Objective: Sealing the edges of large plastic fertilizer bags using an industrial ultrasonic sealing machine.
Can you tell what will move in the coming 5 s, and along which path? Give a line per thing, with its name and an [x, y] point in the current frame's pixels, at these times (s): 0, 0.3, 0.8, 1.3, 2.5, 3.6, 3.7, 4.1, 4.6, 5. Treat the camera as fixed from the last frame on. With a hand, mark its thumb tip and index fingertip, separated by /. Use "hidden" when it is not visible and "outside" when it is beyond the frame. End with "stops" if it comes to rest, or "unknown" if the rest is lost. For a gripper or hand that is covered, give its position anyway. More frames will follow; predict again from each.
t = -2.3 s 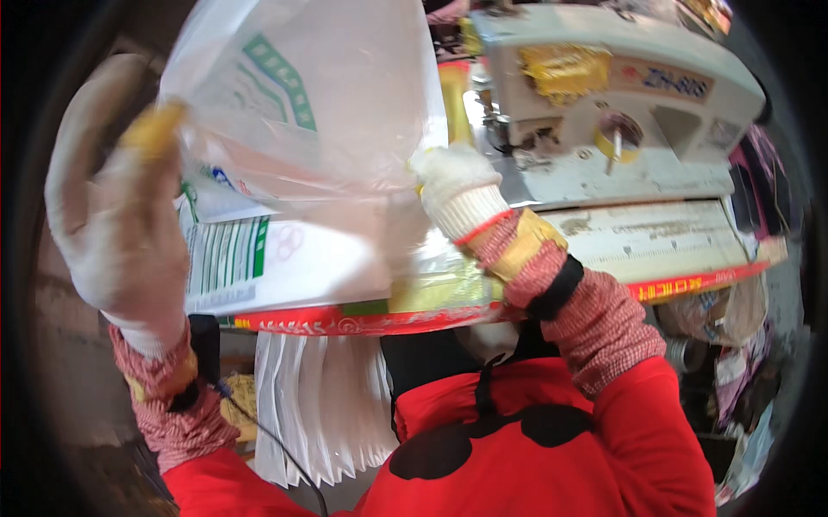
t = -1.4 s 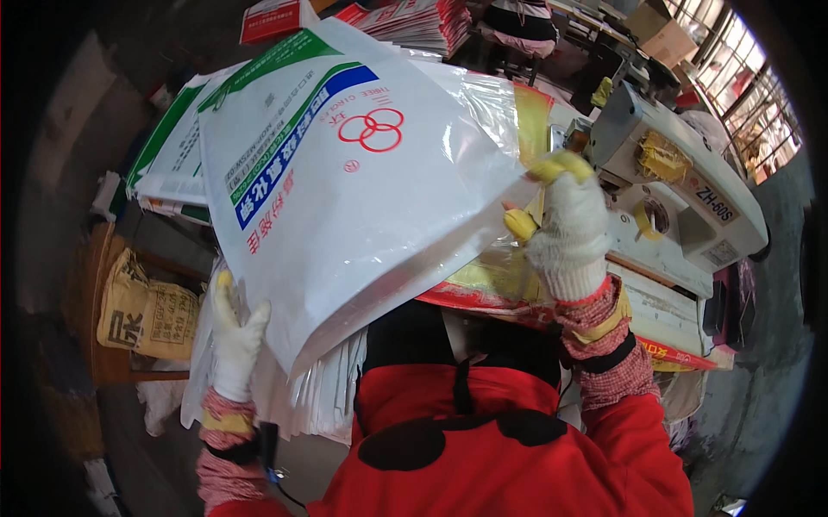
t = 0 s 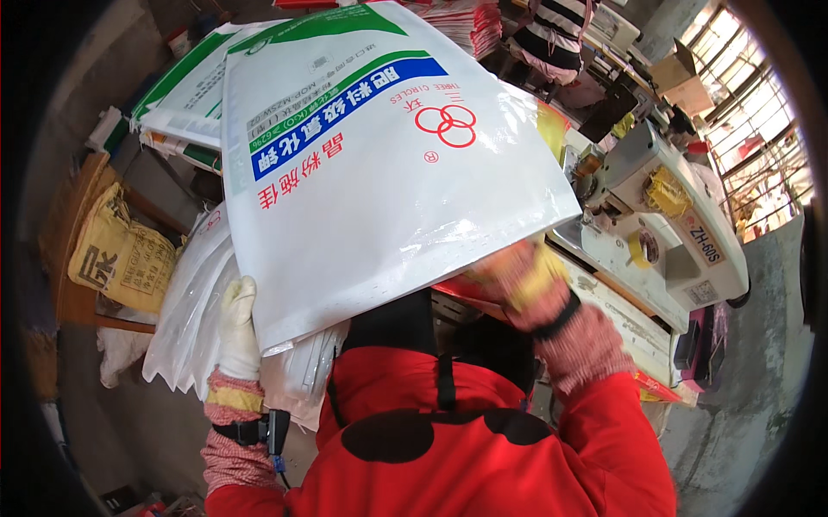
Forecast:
white printed fertilizer bag: [369, 168] [379, 179] [250, 182] [136, 254] [242, 233] [242, 233] [242, 233] hidden hidden hidden
white printed fertilizer bag: [190, 93] [190, 93] [190, 93] [190, 93] [190, 93] [329, 115] [329, 114] [329, 92] [327, 130] [304, 186]
left hand: [249, 278]/[262, 280] [268, 296]/[290, 284] [161, 268]/[168, 255] [166, 367]/[169, 358] [273, 352]/[265, 350] [475, 185]/[471, 179] [480, 181]/[474, 176] [417, 131]/[410, 129] [451, 230]/[466, 217] [499, 156]/[508, 156]
right hand: [457, 228]/[454, 215] [570, 174]/[560, 149] [441, 174]/[439, 150] [235, 197]/[228, 176] [357, 311]/[343, 302] [482, 154]/[475, 171] [480, 154]/[474, 169] [470, 160]/[468, 156] [470, 127]/[461, 118] [418, 145]/[422, 117]

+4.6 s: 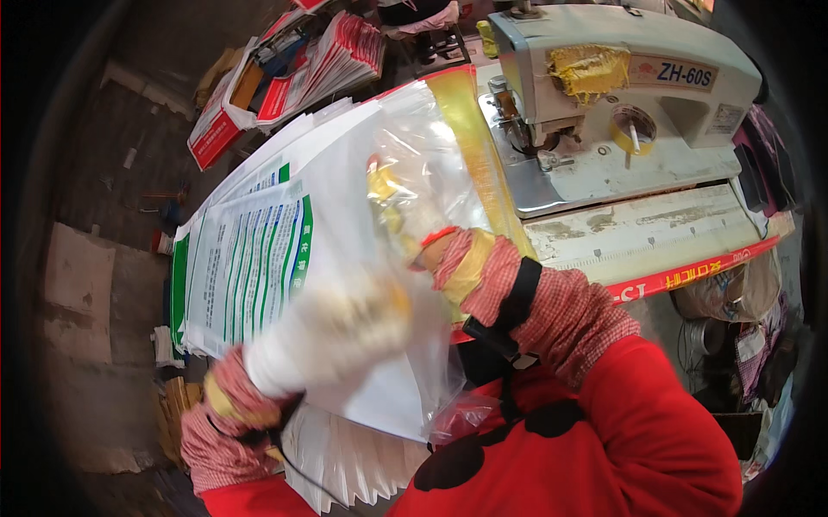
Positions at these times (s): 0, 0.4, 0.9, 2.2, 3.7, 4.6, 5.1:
white printed fertilizer bag: [304, 258] [329, 306] [317, 244] [392, 321] [392, 217] [348, 183] [369, 191]
left hand: [388, 336]/[393, 314] [403, 206]/[411, 196] outside [434, 85]/[430, 83] [492, 125]/[493, 120] [487, 424]/[475, 417] [557, 432]/[547, 414]
right hand: [363, 202]/[354, 196] [339, 259]/[328, 227] [373, 354]/[348, 321] [474, 283]/[473, 274] [528, 182]/[528, 172] [497, 269]/[500, 253] [528, 233]/[535, 224]

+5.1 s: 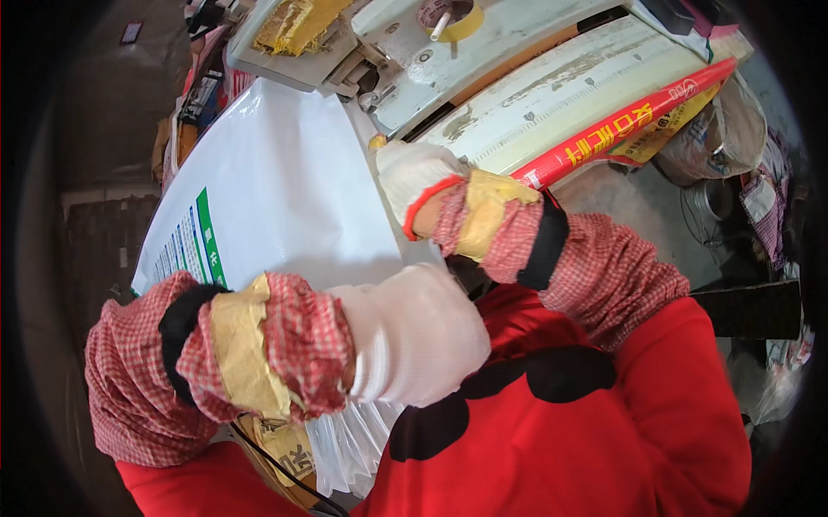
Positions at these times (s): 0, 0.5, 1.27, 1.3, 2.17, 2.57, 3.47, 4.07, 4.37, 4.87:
white printed fertilizer bag: [278, 200] [241, 216] [274, 225] [276, 222] [267, 199] [268, 208] [275, 224] [267, 231] [267, 227] [239, 181]
left hand: [442, 374]/[422, 356] [325, 385]/[324, 383] [366, 381]/[365, 357] [384, 389]/[381, 375] [300, 211]/[307, 229] [354, 287]/[352, 279] [408, 234]/[402, 214] [424, 271]/[418, 265] [435, 311]/[433, 302] [390, 200]/[383, 188]
right hand: [391, 175]/[401, 162] [370, 118]/[345, 125] [373, 113]/[345, 132] [374, 113]/[347, 130] [343, 158]/[371, 143] [377, 224]/[396, 156] [411, 259]/[410, 233] [412, 195]/[423, 233] [417, 211]/[414, 233] [385, 159]/[389, 171]

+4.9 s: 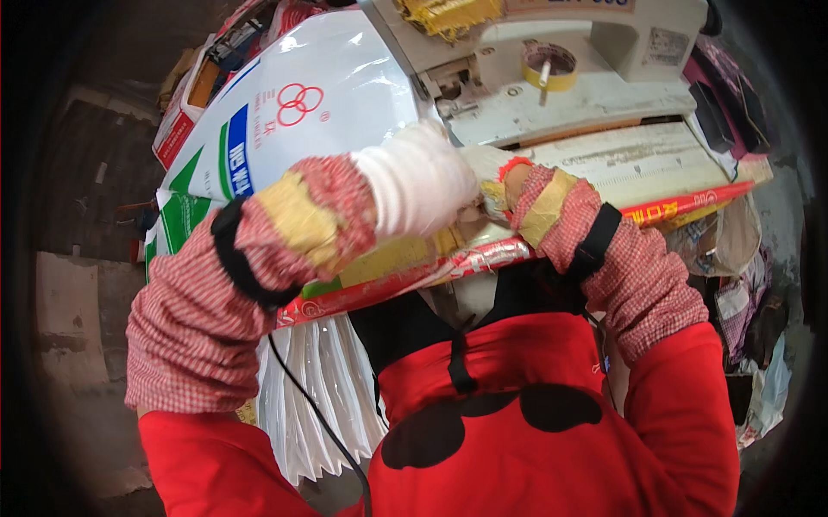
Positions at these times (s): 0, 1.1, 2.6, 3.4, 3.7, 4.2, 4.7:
white printed fertilizer bag: [285, 129] [222, 196] [213, 348] [283, 395] [278, 385] [240, 385] [240, 385]
left hand: [442, 210]/[437, 196] [221, 276]/[221, 254] [205, 414]/[208, 401] [375, 441]/[380, 437] [363, 448]/[357, 456] [317, 287]/[307, 281] [329, 198]/[331, 197]
right hand: [438, 168]/[438, 181] [382, 160]/[366, 148] [320, 199]/[306, 187] [339, 316]/[341, 304] [336, 316]/[323, 301] [358, 289]/[355, 287] [340, 157]/[357, 145]

